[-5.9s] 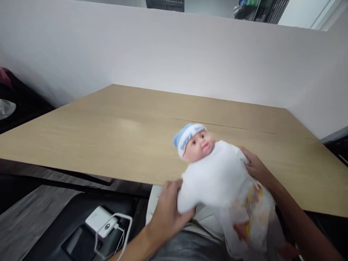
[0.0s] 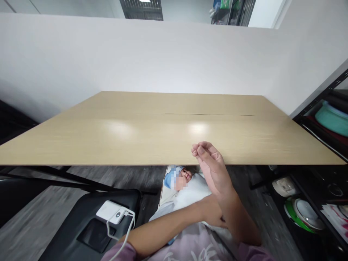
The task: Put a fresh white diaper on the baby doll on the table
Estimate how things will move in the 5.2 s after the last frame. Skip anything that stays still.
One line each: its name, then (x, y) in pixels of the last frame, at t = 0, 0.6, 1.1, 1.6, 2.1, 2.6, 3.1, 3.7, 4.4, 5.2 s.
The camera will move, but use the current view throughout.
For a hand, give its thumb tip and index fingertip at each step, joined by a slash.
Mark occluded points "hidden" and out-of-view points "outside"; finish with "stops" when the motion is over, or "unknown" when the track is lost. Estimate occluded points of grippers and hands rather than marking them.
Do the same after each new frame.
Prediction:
baby doll in white clothes: (197, 194) (201, 194) (201, 194) (203, 198) (204, 199) (204, 198) (203, 198) (203, 197) (204, 195) (205, 195)
white diaper with orange print: (224, 231) (222, 212) (223, 210) (217, 212) (216, 207) (215, 207) (215, 200) (212, 200) (220, 209) (220, 210)
left hand: (234, 225)/(233, 219) (227, 216)/(226, 207) (221, 216)/(230, 206) (197, 183)/(200, 185) (196, 190)/(194, 196) (195, 188)/(193, 197) (194, 185)/(194, 196) (196, 186)/(195, 193) (214, 210)/(216, 192) (212, 200)/(215, 201)
right hand: (197, 148)/(198, 146) (224, 187)/(222, 181) (216, 188)/(215, 191) (214, 188)/(210, 184) (203, 191)/(201, 192) (203, 190)/(199, 191) (203, 186)/(201, 185) (202, 186)/(198, 185) (223, 185)/(221, 185) (216, 187)/(214, 189)

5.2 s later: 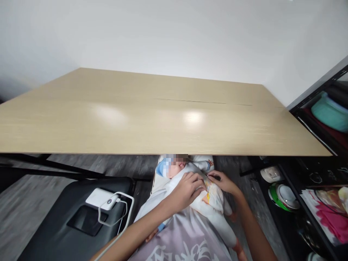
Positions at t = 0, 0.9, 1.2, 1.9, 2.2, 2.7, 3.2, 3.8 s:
left hand: (204, 189)/(206, 190) (203, 191)/(204, 191) (203, 192)/(203, 191) (204, 193)/(210, 186) (206, 192)/(208, 187) (204, 191)/(207, 190) (180, 226)/(188, 229) (200, 194)/(203, 187)
right hand: (208, 176)/(206, 177) (210, 173)/(209, 173) (214, 173)/(212, 171) (208, 178)/(204, 175) (207, 178)/(203, 176) (209, 179)/(205, 176) (212, 199)/(204, 187) (213, 197)/(209, 194)

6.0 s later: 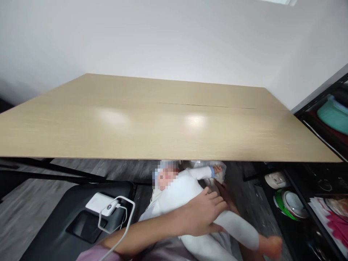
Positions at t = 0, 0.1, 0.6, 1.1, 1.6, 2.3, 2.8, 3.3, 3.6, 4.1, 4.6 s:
baby doll in white clothes: (190, 199) (190, 202) (191, 201) (190, 201) (186, 203) (175, 220) (198, 172) (195, 157) (193, 151) (191, 124) (190, 109)
left hand: (227, 235)/(225, 213) (224, 239)/(225, 217) (224, 239)/(222, 216) (223, 238)/(224, 216) (215, 236)/(221, 217) outside/(227, 256) (168, 164)/(167, 149) (168, 145)/(169, 141) (160, 137)/(160, 132) (164, 117)/(162, 113) (166, 107)/(164, 101)

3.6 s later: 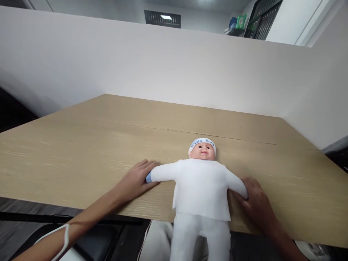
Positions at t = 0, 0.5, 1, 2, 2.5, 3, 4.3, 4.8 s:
baby doll in white clothes: (202, 202) (200, 157) (200, 138) stops
left hand: (161, 179)/(163, 168) (171, 147)/(169, 142) (175, 136)/(173, 128) (177, 142)/(177, 130) (208, 241)/(205, 245) outside (191, 257)/(190, 233) outside/(189, 237)
right hand: (235, 188)/(236, 184) (227, 157)/(225, 149) (220, 140)/(221, 135) (222, 147)/(228, 134) (239, 245)/(236, 244) outside (223, 206)/(221, 204) (196, 233)/(192, 211)

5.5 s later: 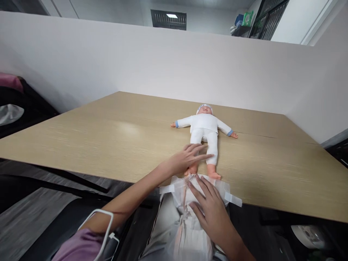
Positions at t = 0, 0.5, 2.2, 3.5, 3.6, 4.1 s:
white diaper with orange print: (193, 217) (194, 205) (201, 152) (199, 150) (200, 149) (204, 136)
left hand: (187, 164)/(210, 155) (204, 164)/(215, 165) (199, 146)/(210, 136) (184, 152)/(196, 150) (188, 153)/(197, 148) (197, 131)/(192, 136)
right hand: (192, 203)/(187, 183) (194, 207)/(188, 183) (216, 147)/(208, 137) (209, 167)/(204, 152) (214, 160)/(205, 153) (215, 134)/(213, 136)

